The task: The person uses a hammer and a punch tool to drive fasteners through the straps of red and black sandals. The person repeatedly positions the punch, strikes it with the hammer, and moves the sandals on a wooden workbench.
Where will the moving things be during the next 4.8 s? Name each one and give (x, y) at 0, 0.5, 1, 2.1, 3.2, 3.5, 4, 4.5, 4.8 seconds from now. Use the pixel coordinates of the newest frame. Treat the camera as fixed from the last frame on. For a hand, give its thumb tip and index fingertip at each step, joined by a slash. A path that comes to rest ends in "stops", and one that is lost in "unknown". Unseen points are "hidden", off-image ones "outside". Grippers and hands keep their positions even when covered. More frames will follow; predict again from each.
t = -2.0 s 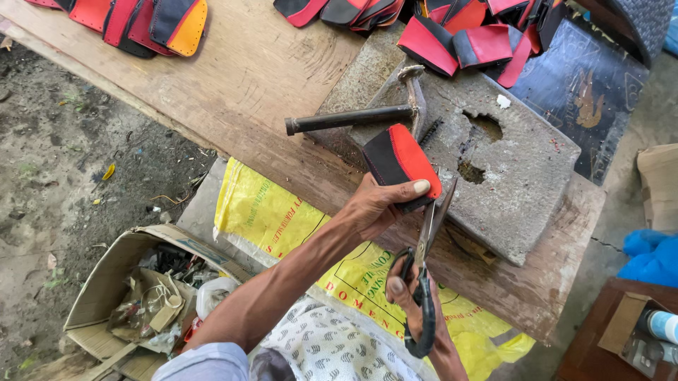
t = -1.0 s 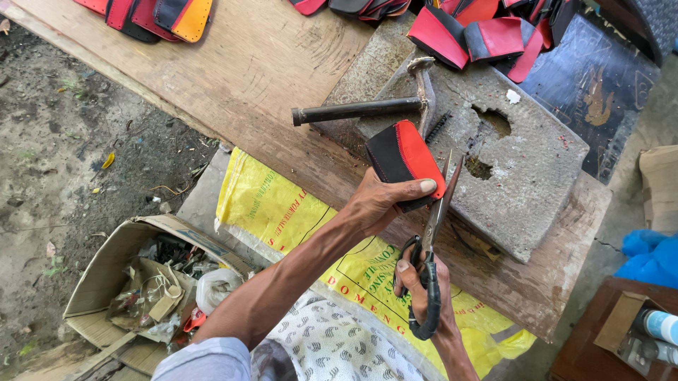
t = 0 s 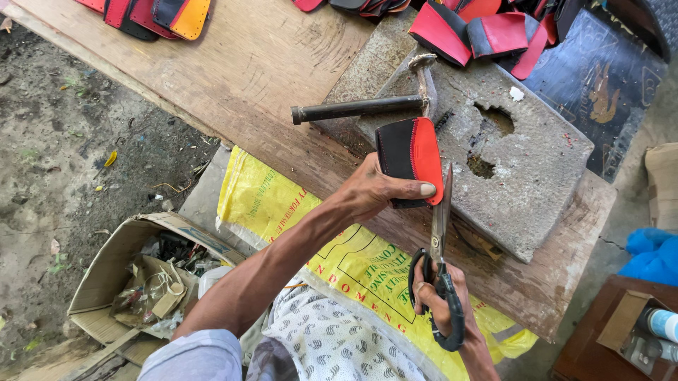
red and black leather sandal strap: (410, 159) (412, 161) (417, 160) (423, 186) (420, 210) (413, 205) (409, 200) (410, 202) (403, 198)
black-handled scissors: (436, 255) (435, 260) (428, 250) (435, 242) (460, 228) (450, 234) (434, 244) stops
left hand: (426, 191)/(427, 171) (424, 195)/(430, 171) (425, 182)/(428, 171) (427, 206)/(431, 193) (431, 190)/(450, 190) (424, 183)/(425, 176) (437, 185)/(426, 177) stops
right hand: (419, 287)/(421, 286) (419, 293)/(422, 297) (401, 272)/(406, 271) (410, 262)/(413, 268) (418, 244)/(419, 246) (413, 249)/(419, 251) (404, 266)/(409, 263) (410, 258)/(412, 267) (413, 264)/(417, 270)

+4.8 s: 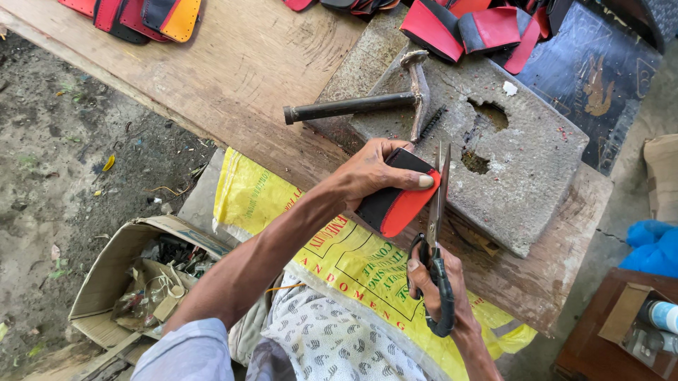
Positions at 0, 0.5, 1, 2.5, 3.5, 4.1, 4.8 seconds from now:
red and black leather sandal strap: (398, 196) (387, 192) (395, 201) (410, 145) (414, 145) (411, 152) (400, 151)
black-handled scissors: (432, 239) (437, 248) (495, 207) (433, 230) (434, 240) (443, 242) (560, 170)
left hand: (429, 184)/(421, 173) (414, 182)/(412, 174) (414, 198)/(448, 220) (428, 173)/(423, 160) (428, 181)/(424, 162) (419, 167)/(417, 161) (412, 152)/(410, 146)
right hand: (411, 262)/(415, 268) (423, 262)/(429, 277) (441, 229)/(447, 217) (398, 248)/(402, 253) (417, 274)/(417, 273) (413, 254)/(416, 270) (524, 197)/(574, 187)

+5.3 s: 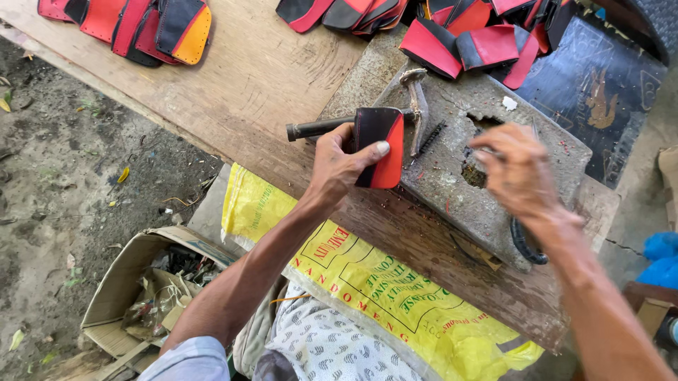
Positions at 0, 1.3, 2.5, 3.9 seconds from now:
red and black leather sandal strap: (379, 146) (460, 170) (430, 146) (430, 146)
metal claw hammer: (371, 119) (371, 119) (367, 109) (398, 110)
thin dark metal punch: (430, 140) (591, 106) (490, 175) (496, 177)
left hand: (382, 147)/(377, 133) (456, 164)/(453, 137) (373, 127)/(359, 110) (416, 146)/(405, 117)
right hand: (480, 153)/(472, 148) (569, 96)/(577, 104) (464, 174)/(477, 171) (464, 159)/(479, 162)

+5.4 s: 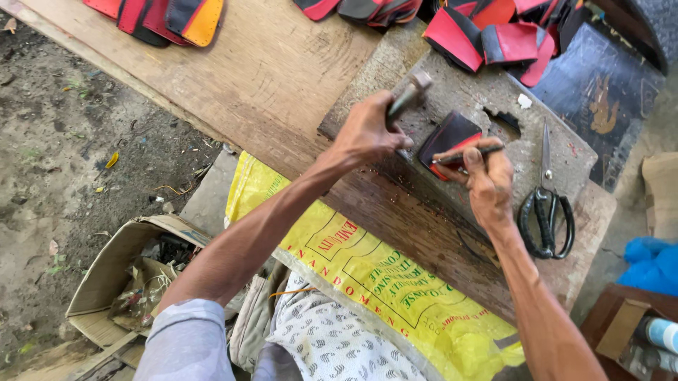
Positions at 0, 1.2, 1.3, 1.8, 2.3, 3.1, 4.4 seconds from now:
metal claw hammer: (392, 112) (374, 85) (375, 87) (443, 76) (444, 21) (414, 97) (420, 103)
thin dark metal punch: (467, 153) (452, 143) (452, 143) (447, 144) (442, 140) (455, 144) (457, 146)
left hand: (411, 141)/(402, 113) (395, 95)/(377, 97) (396, 97)/(376, 96) (469, 97)/(443, 90) (491, 51)/(487, 45) (430, 113)/(405, 106) (437, 118)/(412, 109)
right hand: (472, 144)/(468, 147) (444, 140)/(443, 146) (442, 140)/(443, 146) (433, 142)/(436, 144) (429, 142)/(434, 146) (445, 141)/(446, 150) (446, 142)/(447, 149)

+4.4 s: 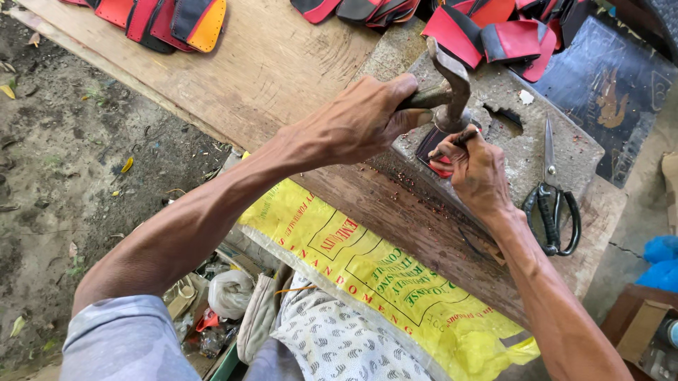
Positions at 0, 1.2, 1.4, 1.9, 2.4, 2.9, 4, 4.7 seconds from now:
metal claw hammer: (413, 101) (434, 117) (416, 127) (403, 133) (390, 98) (411, 97) (408, 107) (418, 106)
thin dark metal punch: (456, 143) (451, 147) (470, 151) (465, 147) (451, 148) (448, 146) (458, 146) (453, 148)
left hand: (430, 114)/(405, 107) (440, 129)/(421, 133) (420, 141)/(399, 139) (404, 147)/(387, 136) (403, 109)/(380, 111) (432, 111)/(406, 108) (418, 122)/(396, 116) (431, 123)/(405, 113)
right hand: (445, 139)/(446, 146) (436, 151)/(441, 148) (462, 143)/(461, 151) (459, 144)/(455, 147) (444, 146)/(442, 150) (434, 145)/(440, 149) (454, 146)/(452, 150) (446, 148)/(443, 150)

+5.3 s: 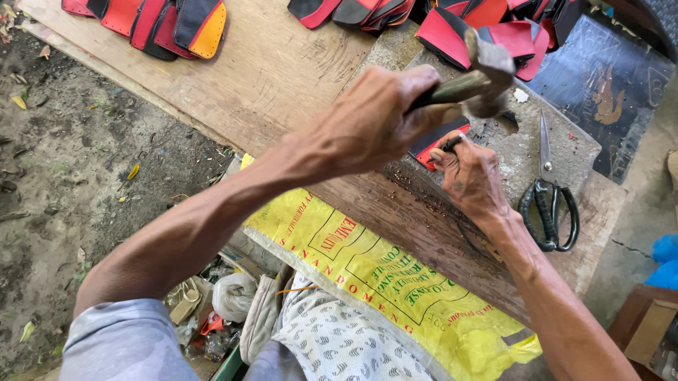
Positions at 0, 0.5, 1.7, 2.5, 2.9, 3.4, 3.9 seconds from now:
metal claw hammer: (434, 95) (408, 28) (388, 100) (444, 37) (453, 31) (369, 15) (388, 128)
thin dark metal punch: (447, 146) (443, 146) (444, 131) (434, 133) (431, 128) (434, 135) (487, 111)
left hand: (442, 114)/(423, 109) outside/(467, 18) (397, 115)/(377, 107) (451, 69)/(446, 47) (451, 74)/(435, 57) (440, 60)/(441, 61) (408, 128)/(395, 137)
right hand: (437, 148)/(441, 151) (434, 149)/(439, 154) (437, 131)/(434, 138) (426, 131)/(426, 138) (425, 134)/(427, 138) (428, 136)/(428, 137) (469, 108)/(470, 116)

